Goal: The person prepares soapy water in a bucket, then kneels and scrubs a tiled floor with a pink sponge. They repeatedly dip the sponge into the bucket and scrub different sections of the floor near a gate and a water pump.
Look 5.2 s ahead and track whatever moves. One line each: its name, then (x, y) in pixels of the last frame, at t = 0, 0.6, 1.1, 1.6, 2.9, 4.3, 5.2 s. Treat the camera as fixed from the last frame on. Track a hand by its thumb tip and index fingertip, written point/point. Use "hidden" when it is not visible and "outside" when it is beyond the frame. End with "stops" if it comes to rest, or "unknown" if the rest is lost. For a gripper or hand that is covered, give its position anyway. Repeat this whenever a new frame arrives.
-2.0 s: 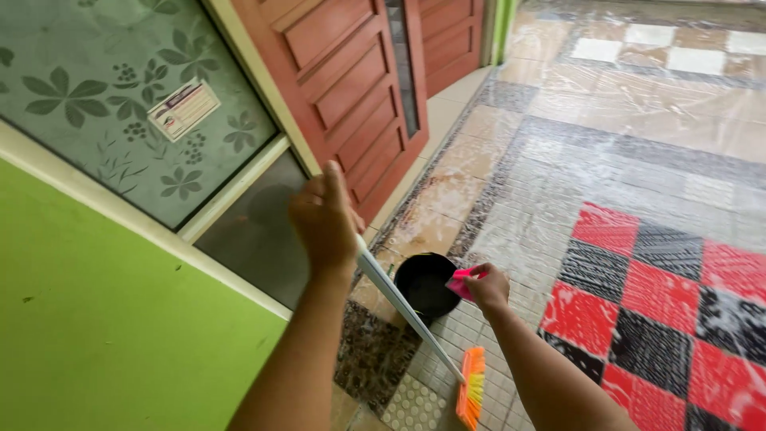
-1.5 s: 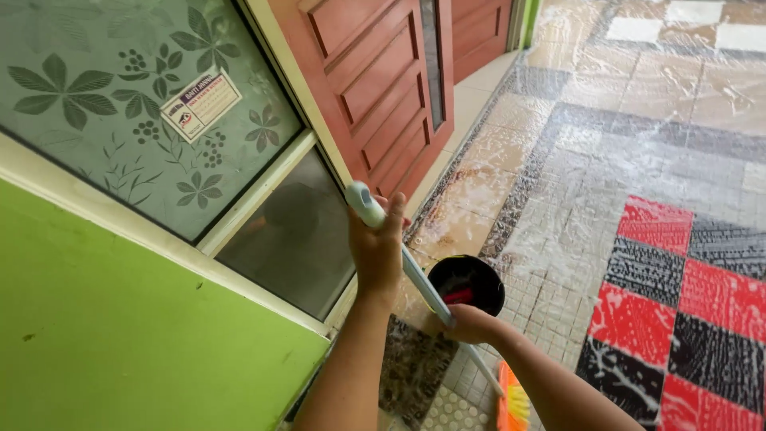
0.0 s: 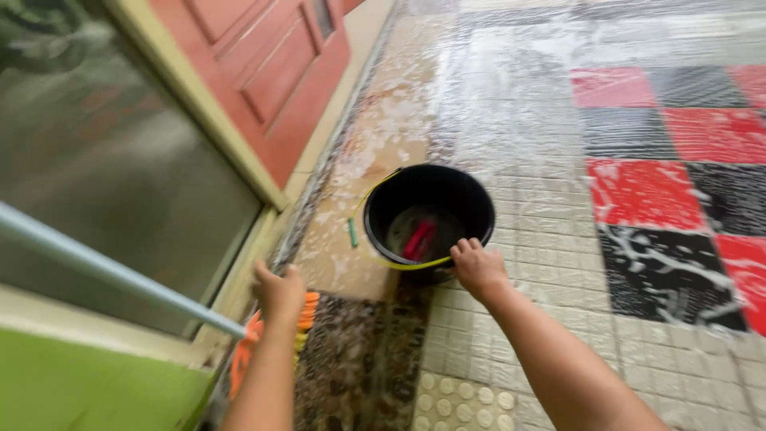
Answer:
black bucket with yellow handle: (429, 220) outside outside outside hidden hidden hidden
left hand: (289, 268)/(259, 262) outside/(749, 380) outside unknown
right hand: (447, 270)/(455, 256) outside outside unknown

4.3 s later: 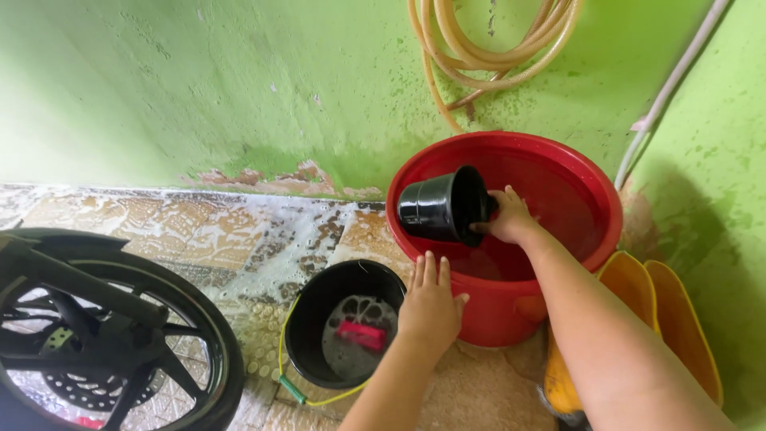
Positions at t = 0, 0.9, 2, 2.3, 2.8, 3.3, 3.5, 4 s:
black bucket with yellow handle: (347, 326) (347, 326) (347, 326) (347, 326) (347, 326) (347, 326) (350, 319) (298, 349)
black water dipper: (443, 206) (444, 187) (512, 226) (455, 207) (398, 200) (454, 184) (443, 215) (443, 215)
left hand: (468, 296)/(444, 261) (387, 286)/(388, 283) (361, 307)/(366, 306) (372, 284)/(368, 283) (371, 283)/(364, 292) (332, 320)/(323, 322) (326, 358)/(318, 356) (275, 358)/(290, 363)
right hand: (471, 228)/(490, 193) (454, 217)/(464, 225) (504, 243)/(519, 249) (471, 231)/(480, 241) (420, 251)/(436, 243) (465, 244)/(482, 187) (387, 318)/(379, 307) (301, 327)/(319, 328)

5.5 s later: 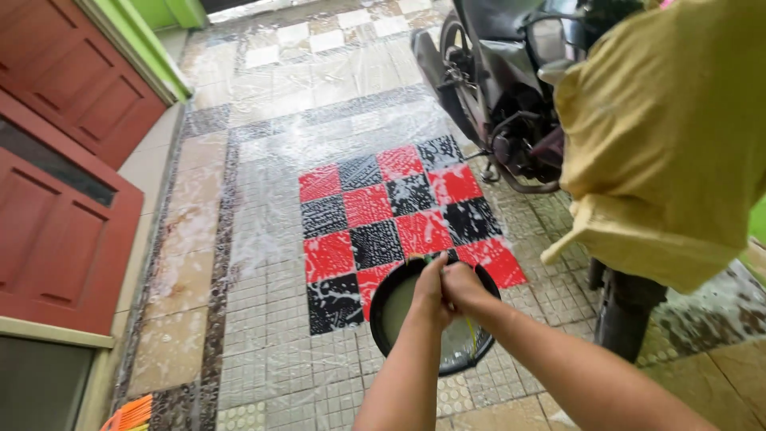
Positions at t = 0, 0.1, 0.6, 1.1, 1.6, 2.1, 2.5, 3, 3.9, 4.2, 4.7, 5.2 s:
black bucket with yellow handle: (432, 317) (411, 280) (333, 133) (301, 44) outside outside outside outside outside outside outside (305, 9)
left hand: (450, 249)/(447, 268) (431, 211)/(422, 226) (319, 34)/(318, 56) outside outside outside outside outside outside outside outside (295, 16)/(286, 23)
right hand: (427, 283)/(434, 299) (409, 247)/(417, 263) (309, 68)/(319, 86) outside outside outside outside outside outside outside outside (303, 11)/(297, 6)

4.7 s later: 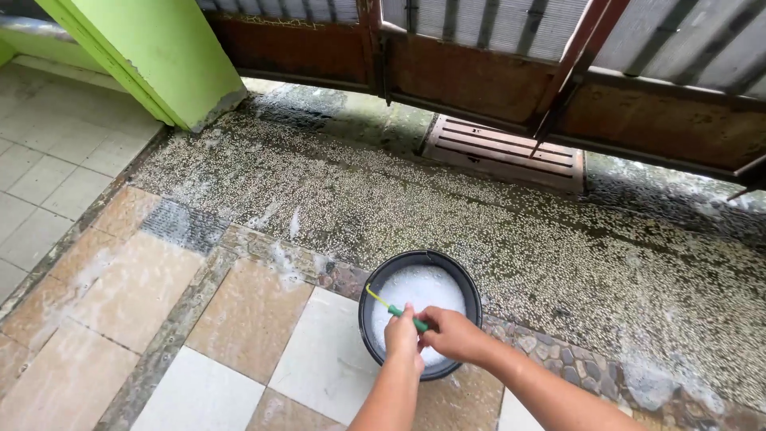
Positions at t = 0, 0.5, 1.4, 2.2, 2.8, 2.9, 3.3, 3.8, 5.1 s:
pink scrub brush: hidden hidden hidden (637, 335) (568, 316) (524, 305) (469, 298) (470, 292) (762, 387)
black bucket with yellow handle: (420, 314) (421, 309) (445, 309) (490, 294) (314, 279) (268, 286) (221, 288) (241, 261) hidden
left hand: (408, 305)/(414, 313) (368, 342)/(335, 341) (398, 334)/(392, 332) (468, 297)/(455, 285) (289, 273)/(276, 276) (247, 275)/(230, 280) (208, 314)/(208, 316) (341, 319)/(350, 323) (539, 365)/(532, 325)
right hand: (425, 335)/(414, 328) (404, 334)/(402, 286) (442, 325)/(440, 330) (629, 346)/(656, 323) (557, 336)/(584, 302) (520, 329)/(536, 289) (462, 319)/(479, 280) (479, 315)/(461, 287) (726, 386)/(747, 385)

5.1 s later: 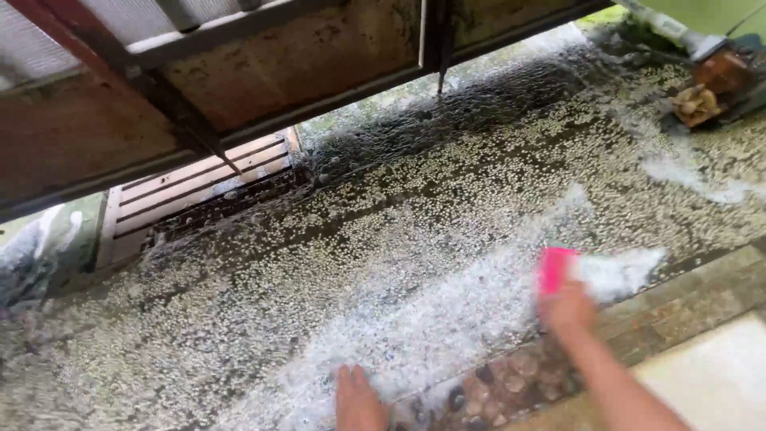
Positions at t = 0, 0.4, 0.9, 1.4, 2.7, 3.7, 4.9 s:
pink scrub brush: (555, 274) (427, 253) (315, 275) (241, 293) (476, 334) (388, 200) (337, 256)
left hand: (391, 400)/(355, 364) outside/(267, 406) (298, 422)/(285, 408) (306, 425)/(284, 410) (337, 403)/(321, 362) (305, 374)/(302, 350) (342, 405)/(303, 349)
right hand: (531, 297)/(546, 279) (436, 284)/(438, 276) (320, 296)/(330, 294) (228, 285)/(270, 287) (475, 360)/(496, 333) (381, 219)/(390, 201) (349, 280)/(347, 275)

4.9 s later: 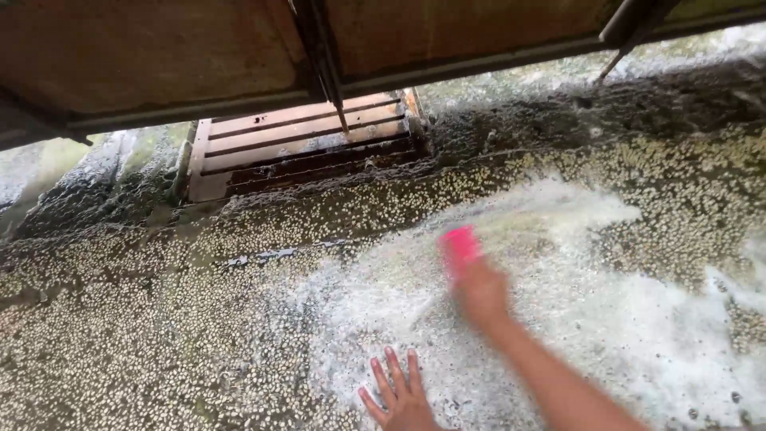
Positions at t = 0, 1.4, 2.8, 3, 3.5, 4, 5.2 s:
pink scrub brush: (461, 253) (662, 344) (451, 412) (710, 355) outside (707, 289) (625, 179)
left hand: outside/(406, 351) outside/(368, 371) (356, 399)/(326, 371) (422, 408)/(383, 363) (623, 428)/(586, 344) (641, 395)/(619, 320) (603, 314)/(600, 289)
right hand: (473, 284)/(469, 277) (625, 367)/(653, 328) outside/(454, 401) (706, 375)/(687, 375) outside (731, 278)/(677, 270) (634, 180)/(628, 196)

